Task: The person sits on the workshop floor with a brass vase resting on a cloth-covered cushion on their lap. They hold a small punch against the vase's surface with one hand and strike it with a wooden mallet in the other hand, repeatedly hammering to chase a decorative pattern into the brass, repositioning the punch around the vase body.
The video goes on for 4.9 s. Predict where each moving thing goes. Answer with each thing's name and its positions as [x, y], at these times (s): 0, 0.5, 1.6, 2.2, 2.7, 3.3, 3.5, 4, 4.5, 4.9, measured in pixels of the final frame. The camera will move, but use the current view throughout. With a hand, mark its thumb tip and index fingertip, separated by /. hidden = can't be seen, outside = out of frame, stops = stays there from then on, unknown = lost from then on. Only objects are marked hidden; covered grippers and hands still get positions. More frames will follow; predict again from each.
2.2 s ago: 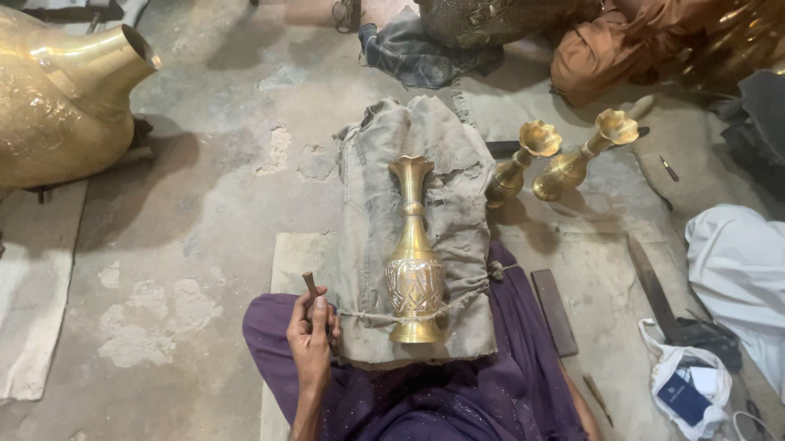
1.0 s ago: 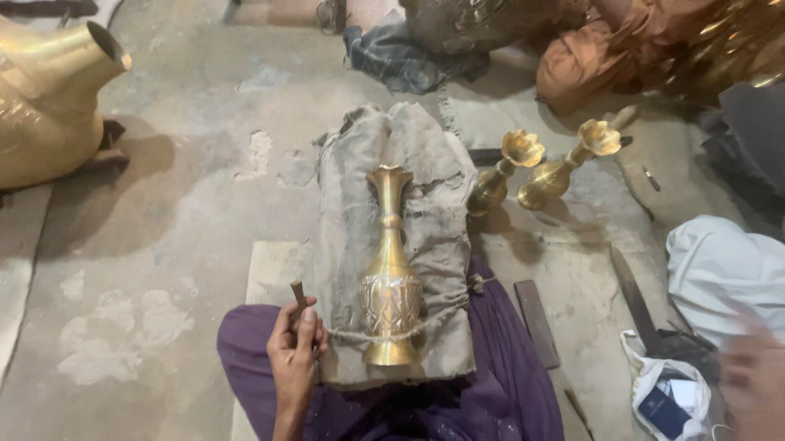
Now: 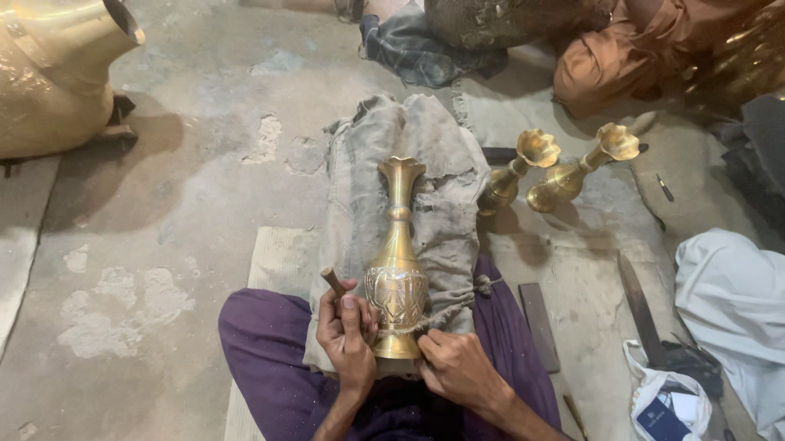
small metal punch: [340, 290] [338, 272] [418, 251] [425, 264] [427, 270] stops
wooden stick mallet: hidden hidden [572, 284] [547, 288] [524, 271] [552, 275] [531, 272] [529, 273] [510, 279] [543, 275]
left hand: [348, 300]/[354, 287] [341, 276]/[343, 263] [411, 278]/[427, 233] [411, 286]/[434, 254] stops
right hand: [420, 360]/[431, 355] [473, 346]/[477, 329] [551, 331]/[563, 321] [515, 325]/[528, 317] [520, 299]/[532, 277] [541, 300]/[549, 271] stops

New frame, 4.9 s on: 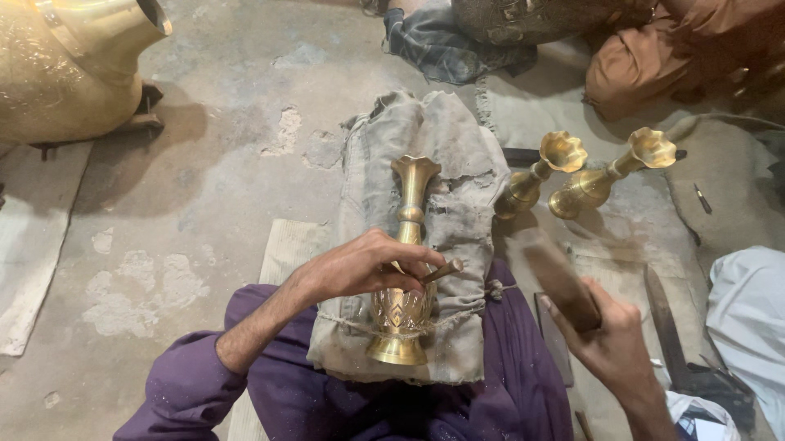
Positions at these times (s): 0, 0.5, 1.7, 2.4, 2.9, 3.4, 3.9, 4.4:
wooden stick mallet: [561, 284] [572, 276] [545, 275] [522, 284] [547, 270] [562, 272] [567, 282] [547, 273]
right hand: [559, 314]/[564, 282] [558, 313]/[569, 275] [558, 305]/[565, 281] [573, 317]/[569, 269] [563, 302]/[565, 267] [564, 305]/[565, 273] [561, 307]/[561, 278] [577, 302]/[578, 268]

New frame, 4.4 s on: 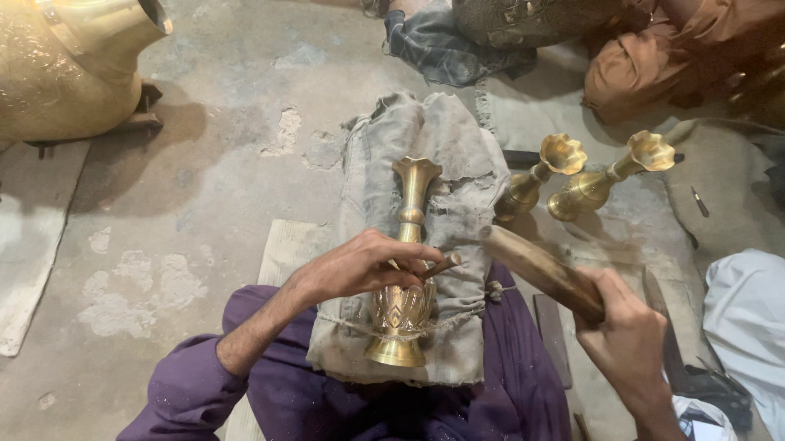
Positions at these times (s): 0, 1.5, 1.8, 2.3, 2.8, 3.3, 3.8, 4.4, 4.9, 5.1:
small metal punch: [438, 268] [433, 275] [434, 273] [432, 272] [432, 272] [431, 273] [429, 273] [429, 241] [357, 246] [346, 236]
wooden stick mallet: [546, 274] [573, 289] [573, 282] [570, 284] [571, 279] [556, 280] [534, 283] [600, 346] [404, 350] [364, 371]
left hand: [415, 282]/[446, 256] [415, 289]/[444, 259] [415, 287]/[444, 260] [414, 287]/[442, 259] [415, 287]/[442, 260] [410, 286]/[440, 258] [407, 283]/[435, 259] [416, 267]/[432, 231] [361, 266]/[361, 231] [349, 256]/[352, 222]
right hand: [576, 304]/[577, 270] [565, 303]/[572, 268] [565, 300]/[576, 267] [566, 303]/[569, 267] [568, 298]/[569, 264] [569, 305]/[569, 266] [552, 316]/[553, 280] [469, 346]/[483, 344] [426, 380]/[432, 351] [430, 385]/[426, 352]

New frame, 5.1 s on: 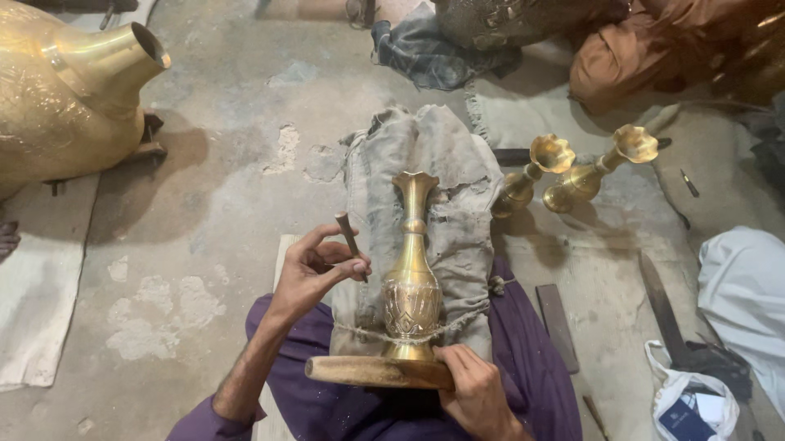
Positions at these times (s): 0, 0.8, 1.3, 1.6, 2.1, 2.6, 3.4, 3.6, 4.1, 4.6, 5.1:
small metal punch: [353, 247] [443, 275] [451, 293] stops
wooden stick mallet: [380, 372] [596, 351] [537, 298] [527, 306] [534, 313] [548, 320] [535, 320] [533, 322] [547, 317] [563, 323] [566, 316]
left hand: [358, 265]/[357, 234] [430, 296]/[449, 266] [432, 308]/[458, 284] stops
right hand: [444, 381]/[437, 350] [478, 353]/[493, 351] [527, 340]/[555, 307] [553, 349]/[561, 299] [572, 353]/[569, 299] [569, 354]/[578, 298] [569, 358]/[567, 301] [567, 360]/[565, 303] [569, 355]/[573, 297] stops

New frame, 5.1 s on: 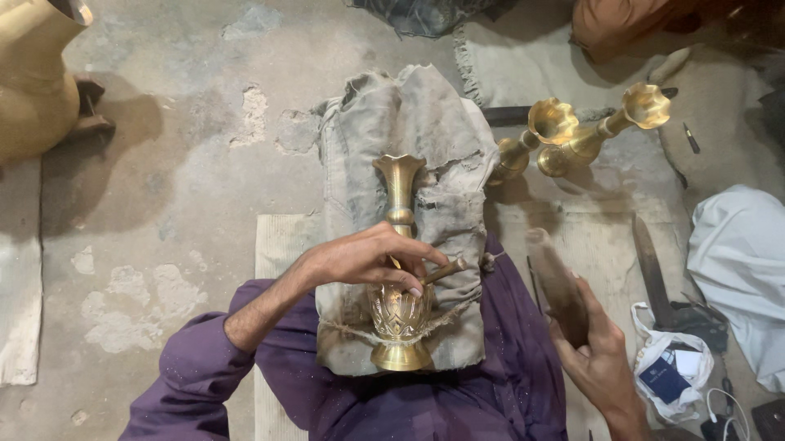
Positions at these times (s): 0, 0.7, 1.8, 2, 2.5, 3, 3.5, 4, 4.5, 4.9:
small metal punch: [442, 272] [442, 271] [374, 232] [375, 229] [424, 247] [439, 261] stops
wooden stick mallet: [558, 289] [566, 280] [735, 297] [746, 304] [584, 261] [496, 287] [527, 271] [526, 271] [516, 273] [558, 273]
left hand: [421, 292]/[450, 263] [421, 294]/[451, 263] [371, 254]/[377, 216] [372, 254]/[378, 217] [410, 275]/[427, 238] [420, 283]/[446, 249] [421, 285]/[447, 254] stops
right hand: [558, 330]/[567, 272] [558, 322]/[568, 272] [703, 264]/[726, 252] [719, 268]/[722, 263] [556, 292]/[569, 277] [514, 314]/[506, 260] [542, 303]/[555, 257] [549, 304]/[554, 256] [549, 305]/[549, 257] [544, 303]/[551, 261]

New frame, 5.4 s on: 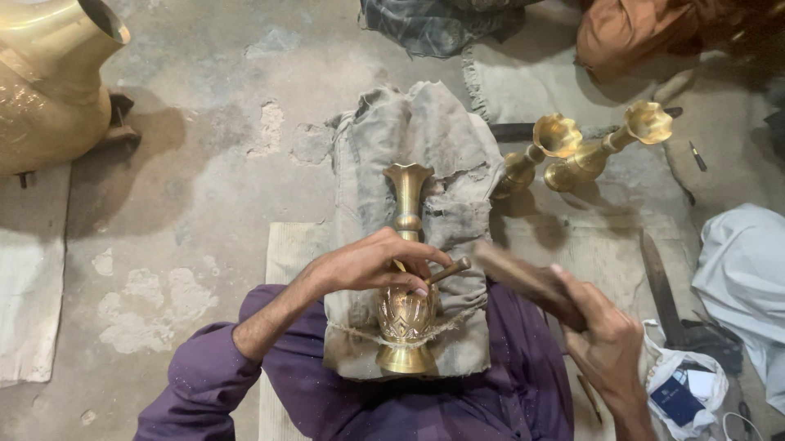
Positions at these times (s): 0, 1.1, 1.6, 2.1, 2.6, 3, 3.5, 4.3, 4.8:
wooden stick mallet: [530, 284] [565, 282] [542, 279] [528, 276] [532, 278] [521, 279] [527, 274] [570, 274] [572, 274]
right hand: [561, 317]/[561, 271] [552, 315]/[555, 271] [561, 313]/[566, 264] [554, 309]/[552, 263] [556, 308]/[554, 263] [562, 312]/[552, 258] [568, 314]/[553, 258] [558, 307]/[561, 262] [557, 304]/[559, 255]

